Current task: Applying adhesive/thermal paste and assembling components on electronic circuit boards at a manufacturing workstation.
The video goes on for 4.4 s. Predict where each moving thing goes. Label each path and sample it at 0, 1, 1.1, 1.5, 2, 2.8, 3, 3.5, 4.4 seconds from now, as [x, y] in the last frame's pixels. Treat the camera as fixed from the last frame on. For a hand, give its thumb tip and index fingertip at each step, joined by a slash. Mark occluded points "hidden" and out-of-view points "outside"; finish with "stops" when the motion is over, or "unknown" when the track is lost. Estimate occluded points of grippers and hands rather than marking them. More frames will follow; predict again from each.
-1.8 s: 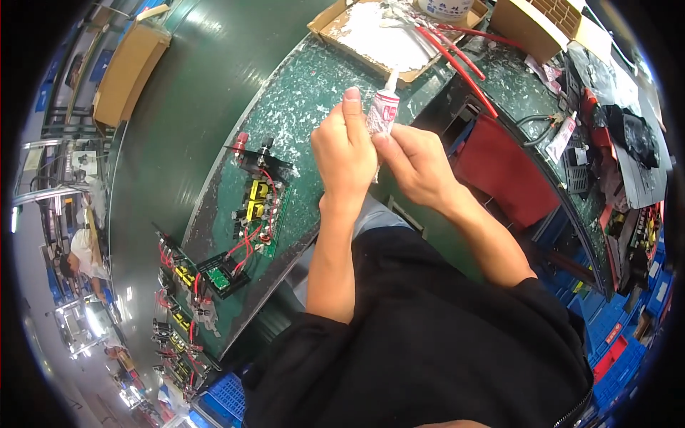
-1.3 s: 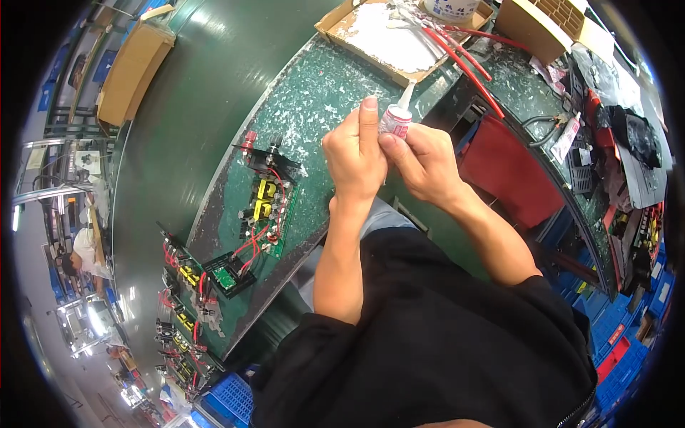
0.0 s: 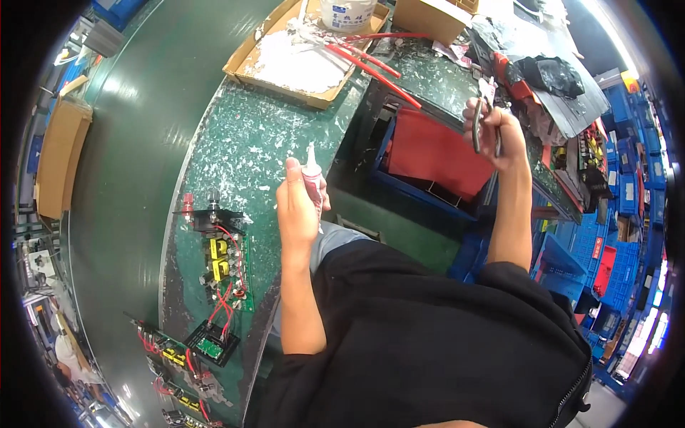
white and red adhesive tube: [312, 187] [316, 182] [319, 182] [321, 182] [326, 183] [316, 180] [318, 173] [318, 190] [261, 258]
cutting pliers with black and orange handles: [485, 116] [353, 157] [353, 161] [355, 157] [359, 158] [359, 157] [359, 146] [465, 72] hidden
left hand: [288, 159]/[325, 181] [291, 167]/[317, 184] [294, 168]/[317, 183] [297, 168]/[321, 184] [302, 168]/[325, 185] [295, 161]/[315, 182] [297, 151]/[317, 180] [298, 157]/[329, 196] [269, 273]/[264, 252]
right hand: [484, 111]/[475, 103] [371, 168]/[353, 142] [370, 171]/[353, 144] [371, 167]/[357, 143] [374, 167]/[361, 144] [367, 166]/[371, 159] [347, 154]/[374, 152] [456, 66]/[476, 70] [280, 253]/[281, 256]

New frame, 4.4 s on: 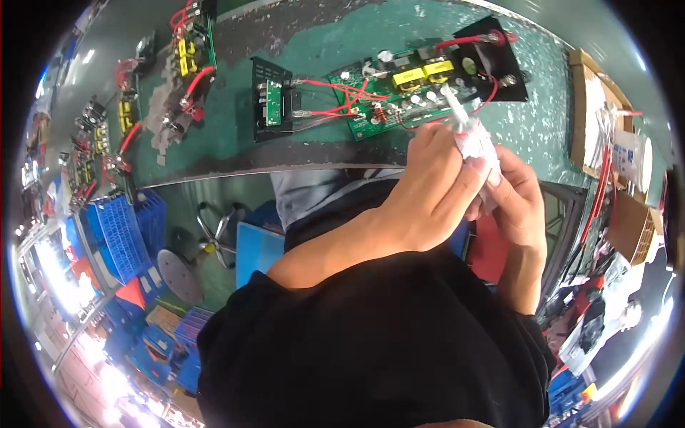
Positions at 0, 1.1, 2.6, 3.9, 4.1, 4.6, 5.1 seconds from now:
white and red adhesive tube: [474, 144] [462, 112] [458, 110] [446, 106] [450, 104] [457, 112] [444, 109]
left hand: [475, 167]/[487, 149] [421, 151]/[421, 141] [423, 149]/[419, 141] [417, 153]/[417, 140] [419, 153]/[421, 138] stops
right hand: [496, 172]/[476, 164] [463, 121]/[473, 112] [456, 112]/[482, 117] [444, 105]/[475, 110] [446, 103]/[481, 107] [462, 109]/[493, 110] [448, 107]/[484, 112]

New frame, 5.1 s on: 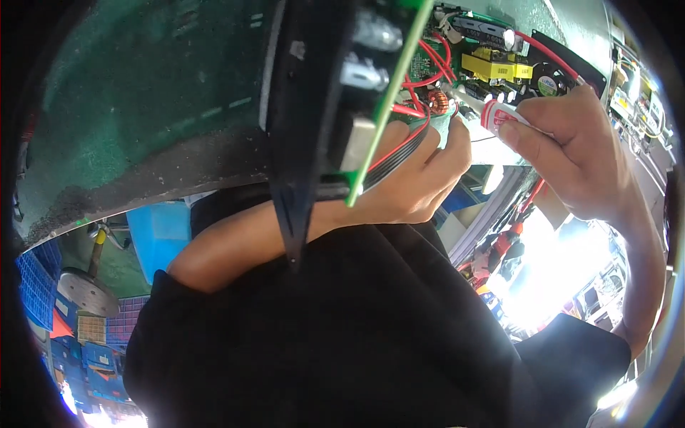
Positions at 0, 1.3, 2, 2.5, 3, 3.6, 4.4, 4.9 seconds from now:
white and red adhesive tube: [504, 119] [531, 185] [536, 183] [538, 136] [534, 185] [550, 220] [536, 189] [542, 192]
cutting pliers with black and orange handles: hidden hidden hidden hidden [514, 203] [509, 237] [511, 179] [506, 176]
left hand: [439, 148]/[449, 131] [513, 188]/[535, 184] [527, 184]/[537, 188] [534, 154]/[534, 137] [569, 168]/[537, 170] [591, 213]/[542, 195] [579, 169]/[525, 174] [583, 175]/[528, 179]
right hand: [522, 130]/[553, 157] [525, 198]/[522, 172] [532, 189]/[521, 171] [521, 155]/[520, 145] [513, 206]/[519, 215] [506, 236]/[512, 224] [515, 190]/[528, 170] [502, 194]/[518, 167]

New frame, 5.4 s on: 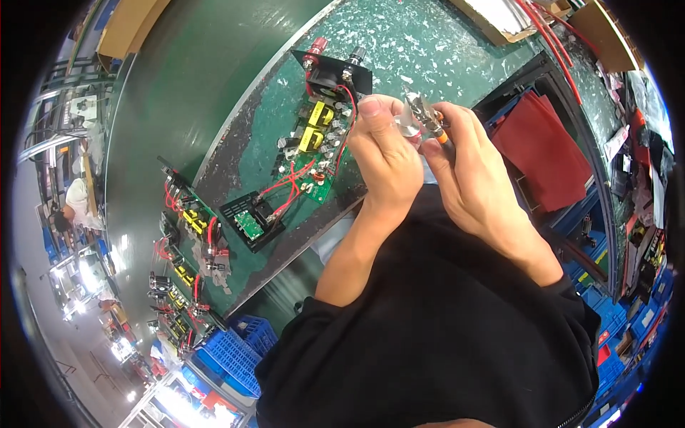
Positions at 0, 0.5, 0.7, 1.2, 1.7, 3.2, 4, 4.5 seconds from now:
white and red adhesive tube: [409, 127] [405, 125] [409, 122] [408, 118] [406, 127] [354, 148] [332, 173] [327, 182]
cutting pliers with black and orange handles: [437, 131] [439, 129] [442, 126] [446, 115] [610, 96] hidden hidden hidden
left hand: [364, 98]/[408, 127] [360, 91]/[405, 119] [370, 87]/[406, 117] [372, 77]/[409, 119] [372, 74]/[424, 132] [340, 154]/[337, 141] [241, 147]/[324, 164] [238, 152]/[319, 170]
right hand: [434, 146]/[437, 108] [437, 142]/[444, 112] [437, 142]/[446, 114] [437, 126]/[459, 124] [605, 91]/[614, 98] [365, 164]/[366, 173] [337, 176]/[346, 173] [333, 187]/[348, 180]

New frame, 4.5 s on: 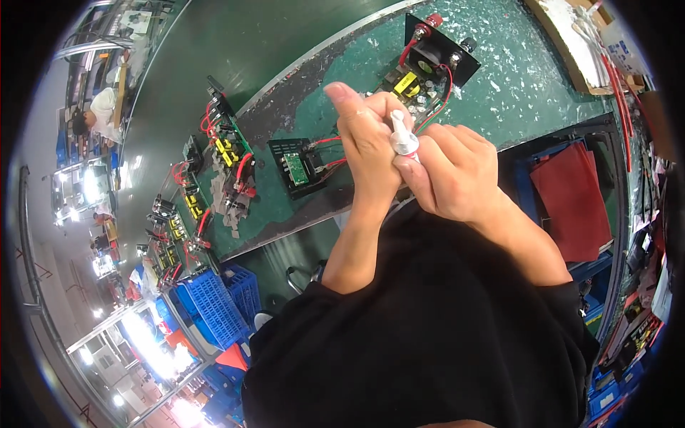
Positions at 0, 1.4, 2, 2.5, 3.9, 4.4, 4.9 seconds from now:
white and red adhesive tube: [406, 149] [457, 117] [454, 119] [455, 118] [536, 131] [561, 91] [546, 88]
left hand: [329, 82]/[399, 134] [408, 166]/[407, 167] [429, 171]/[433, 142] [431, 169]/[433, 144] [416, 166]/[425, 144] [411, 174]/[415, 155] [427, 143]/[413, 122]
right hand: [407, 156]/[424, 154] [445, 126]/[440, 105] [441, 126]/[439, 109] [441, 122]/[439, 108] [531, 129]/[527, 103] [558, 77]/[560, 66] [465, 121]/[458, 107]

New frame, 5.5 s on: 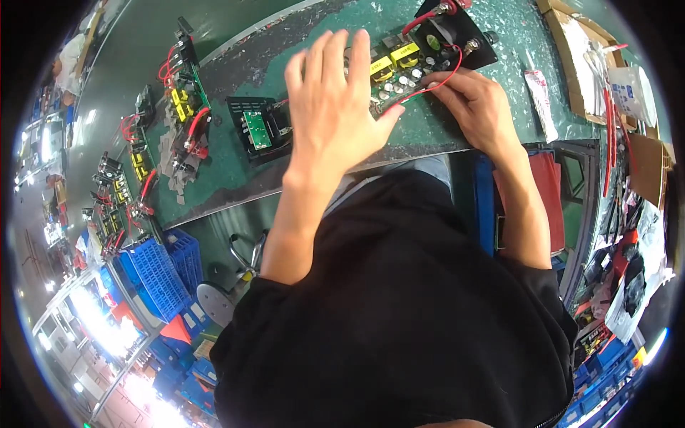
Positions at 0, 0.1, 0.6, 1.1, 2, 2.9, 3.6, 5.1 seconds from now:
green circuit board with red wires and black end panels: [385, 76] [385, 78] [385, 75] [385, 73] [388, 73] [388, 73] [388, 82] [361, 82]
left hand: [396, 104]/[368, 37] [393, 103]/[360, 37] [388, 108]/[355, 43] [385, 109]/[355, 50] [388, 111]/[358, 45] [388, 109]/[359, 46] [310, 169]/[303, 169] [352, 177]/[363, 158]
right hand: [435, 88]/[431, 77] [433, 88]/[433, 79] [426, 95]/[429, 84] [429, 82]/[439, 74] [418, 94]/[435, 87] [409, 96]/[438, 84] [488, 39]/[500, 31] [440, 0]/outside

